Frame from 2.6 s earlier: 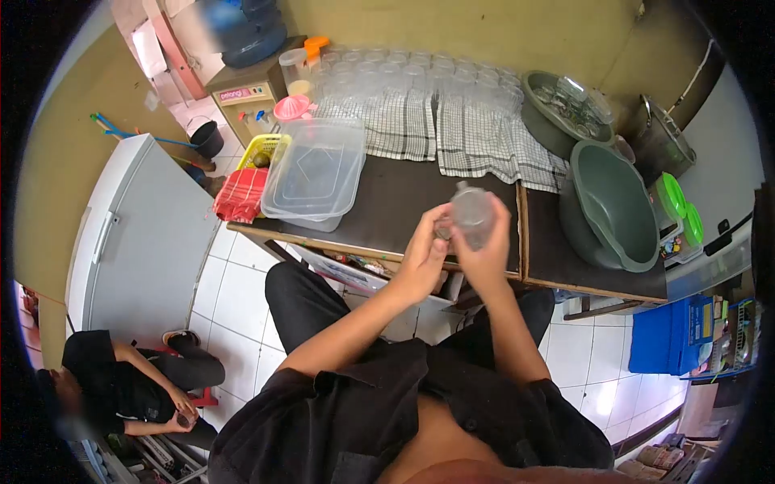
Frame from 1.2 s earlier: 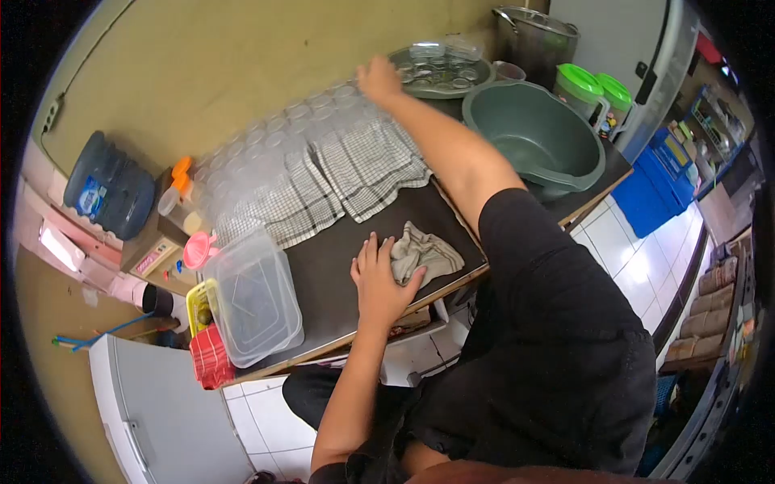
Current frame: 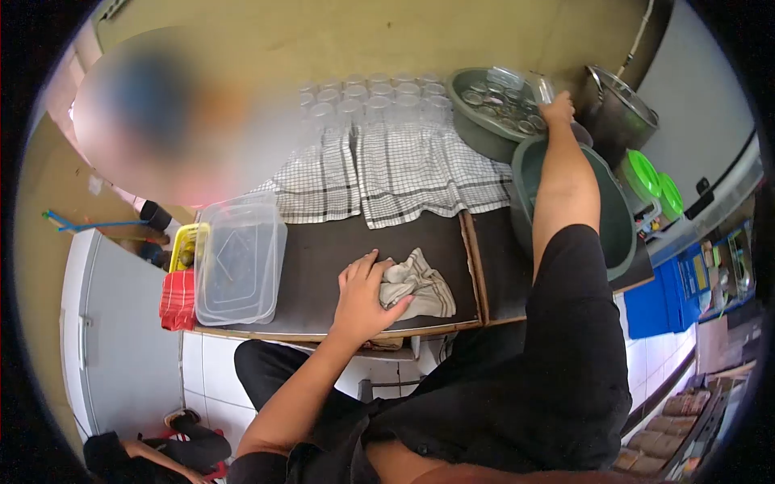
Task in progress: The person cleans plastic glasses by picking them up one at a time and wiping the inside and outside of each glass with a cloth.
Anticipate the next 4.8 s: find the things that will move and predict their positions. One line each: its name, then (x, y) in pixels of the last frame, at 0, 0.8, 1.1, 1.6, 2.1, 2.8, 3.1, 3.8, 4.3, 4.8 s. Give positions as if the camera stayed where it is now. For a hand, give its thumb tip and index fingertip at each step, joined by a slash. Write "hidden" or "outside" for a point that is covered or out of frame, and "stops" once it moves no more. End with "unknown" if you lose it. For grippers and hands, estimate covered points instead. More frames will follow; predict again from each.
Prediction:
clear plastic mug: (541, 90) (452, 247) (421, 335) (377, 362) (315, 310) (317, 304) (321, 301) (324, 299) (323, 298) (328, 306)
beige wiping cloth: (418, 288) (418, 288) (418, 288) (418, 288) (397, 291) (406, 288) (421, 275) (506, 380) stops
left hand: (410, 300)/(392, 264) outside outside (388, 384)/(351, 341) (294, 290)/(317, 276) (295, 294)/(322, 277) (293, 293)/(324, 276) (292, 292)/(312, 275) (289, 292)/(314, 275) (293, 293)/(321, 277)
right hand: (541, 102)/(561, 92) (480, 245)/(510, 193) (427, 343)/(454, 306) (390, 373)/(411, 344) (398, 300)/(403, 263) (421, 267)/(418, 249) (422, 236)/(423, 219) outside (396, 462)/outside (379, 322)/(351, 309)

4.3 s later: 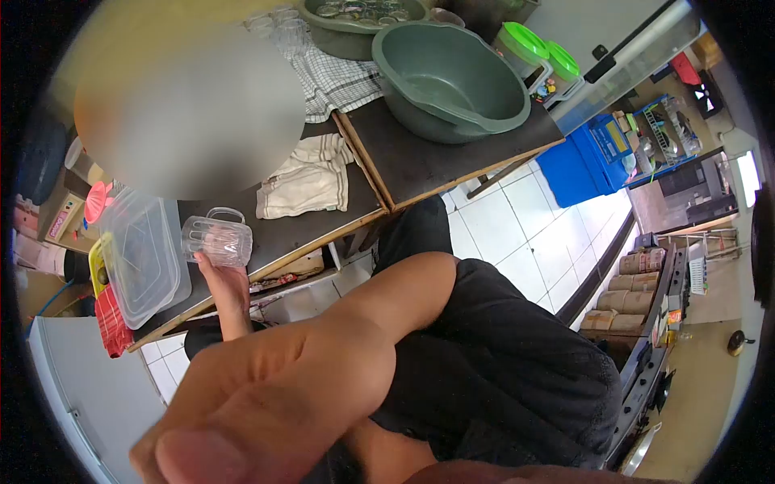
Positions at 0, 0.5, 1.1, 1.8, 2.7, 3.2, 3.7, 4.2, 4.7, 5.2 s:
clear plastic mug: (218, 240) (229, 240) (225, 239) hidden (222, 238) (223, 238) (241, 223) (252, 252) (288, 273) (278, 290)
beige wiping cloth: (305, 178) (305, 178) (288, 170) (291, 169) (290, 163) (294, 172) (256, 247) (280, 257) (294, 241) (296, 264)
right hand: (148, 258)/outside (217, 189)/(198, 197) (295, 113)/(292, 97) (284, 115)/(280, 105) (290, 105)/(281, 101) (300, 164)/(299, 131) (262, 269)/(265, 240) (287, 255)/(289, 241) (294, 219)/(302, 227) (301, 232)/(297, 245)

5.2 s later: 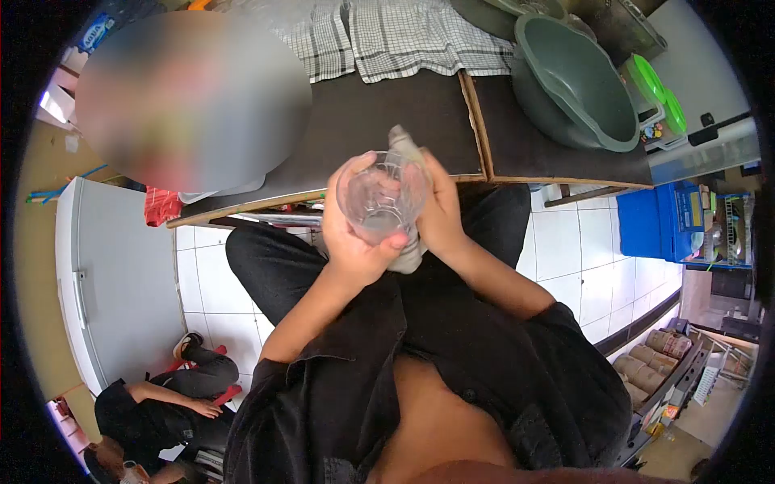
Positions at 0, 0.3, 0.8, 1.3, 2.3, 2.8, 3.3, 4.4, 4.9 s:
clear plastic mug: (381, 198) (380, 192) (386, 219) (381, 210) (367, 208) (382, 214) (343, 225) (362, 135) (344, 148)
beige wiping cloth: (409, 181) (417, 154) (420, 173) (423, 201) (412, 236) (423, 242) (377, 246) (395, 168) (377, 175)
left hand: (413, 237)/(369, 153) (411, 237)/(368, 155) (369, 224)/(382, 181) (400, 227)/(377, 167) (400, 231)/(361, 176) (411, 235)/(361, 176) (349, 218)/(334, 192) (371, 120)/(365, 112) (350, 140)/(345, 128)
right hand: (416, 157)/(404, 169) (425, 156)/(411, 153) (437, 170)/(437, 169) (419, 209)/(415, 175) (423, 199)/(410, 205) (433, 194)/(411, 186) (384, 198)/(376, 214) (402, 111)/(393, 124) (390, 133)/(383, 145)

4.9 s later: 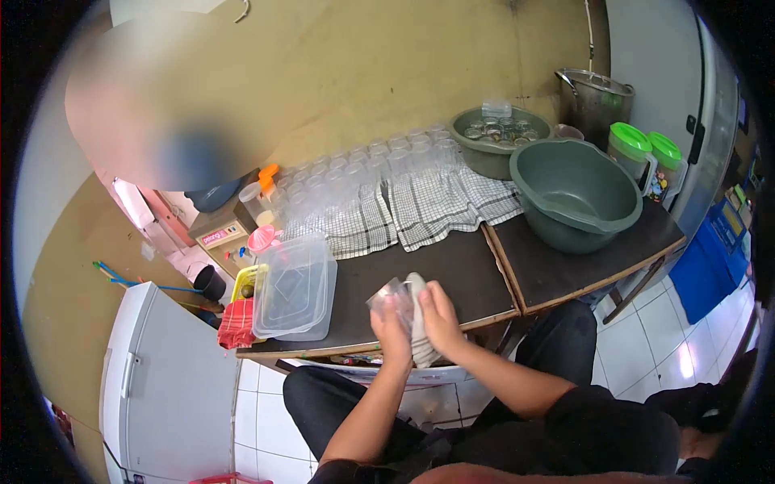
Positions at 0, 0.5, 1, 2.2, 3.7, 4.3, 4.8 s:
clear plastic mug: (391, 305) (402, 316) (397, 317) (396, 320) (433, 314) (428, 334) (401, 354)
beige wiping cloth: (419, 324) (433, 327) (428, 325) (426, 316) (400, 322) (406, 339) (394, 341)
left hand: (395, 297)/(391, 289) (411, 313)/(396, 298) (402, 314)/(391, 299) (374, 313)/(402, 294) (372, 315)/(401, 299) (389, 321)/(425, 308) (372, 324)/(407, 314)
right hand: (424, 287)/(422, 299) (422, 292)/(428, 301) (425, 293)/(422, 299) (428, 289)/(410, 275) (418, 325)/(425, 296) (416, 335)/(432, 315) (385, 361)/(394, 334)

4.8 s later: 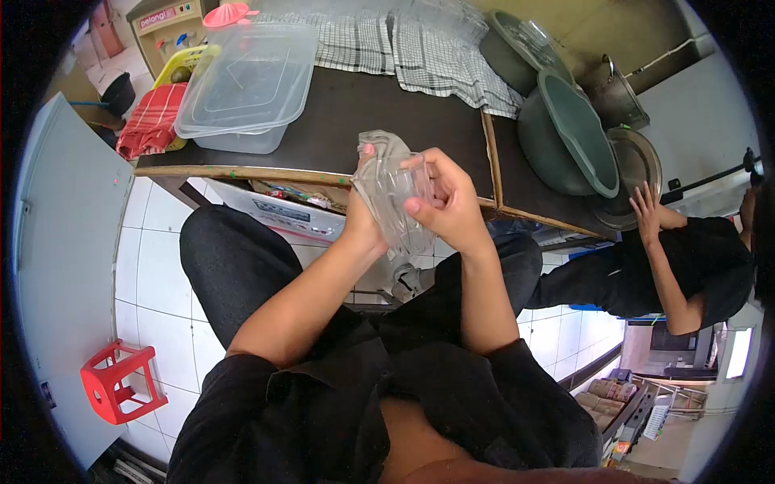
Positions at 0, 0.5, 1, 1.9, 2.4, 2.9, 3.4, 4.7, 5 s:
clear plastic mug: (409, 201) (407, 174) (442, 191) (440, 124) (445, 123) (445, 123) (439, 126) (384, 173) (376, 184)
beige wiping cloth: (380, 181) (381, 167) (388, 173) (379, 151) (426, 189) (447, 228) (525, 163) (445, 207) (402, 217)
left hand: (362, 150)/(409, 154) (356, 148)/(395, 140) (377, 155)/(398, 156) (359, 126)/(361, 110) (365, 142)/(422, 141) (473, 204)/(460, 158) (453, 152)/(423, 105) (367, 159)/(373, 138) (328, 145)/(370, 149)
right hand: (400, 204)/(408, 171) (433, 167)/(446, 134) (436, 205)/(448, 144) (428, 124)/(471, 106) (453, 191)/(455, 164) (433, 263)/(440, 209) (536, 142)/(528, 142) (489, 248)/(488, 171) (407, 259)/(413, 197)

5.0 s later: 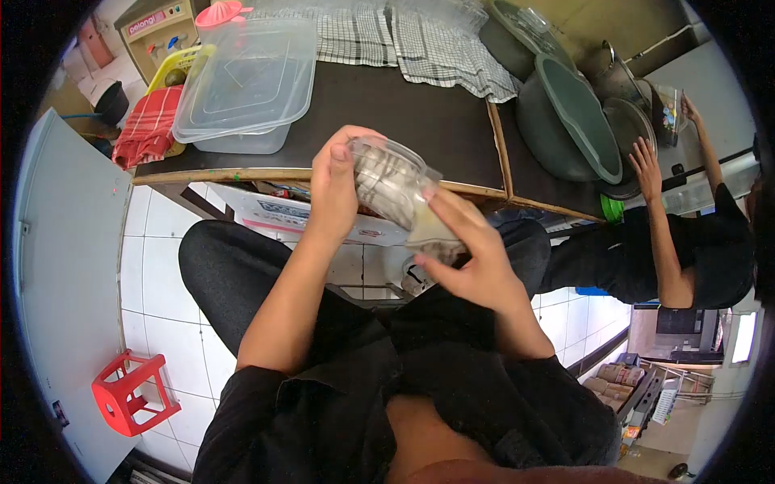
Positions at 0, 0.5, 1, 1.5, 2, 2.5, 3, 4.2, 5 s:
clear plastic mug: (391, 180) (413, 207) (417, 211) (422, 216) (425, 197) (424, 188) (438, 192) (454, 166) (388, 199)
beige wiping cloth: (420, 214) (420, 225) (420, 225) (427, 231) (430, 207) (426, 197) (437, 199) (460, 176) (446, 187)
left hand: (342, 143)/(382, 144) (357, 173)/(410, 169) (386, 155)/(411, 172) (385, 162)/(413, 171) (432, 192)/(418, 160) (426, 187)/(413, 151) (446, 219)/(426, 152) (443, 190)/(407, 131) (441, 222)/(326, 160)
right hand: (426, 257)/(431, 193) (433, 268)/(415, 212) (411, 261)/(417, 208) (417, 241)/(418, 211) (420, 227)/(423, 184) (430, 219)/(427, 174) (449, 217)/(454, 189) (461, 201)/(464, 183) (460, 178)/(440, 179)

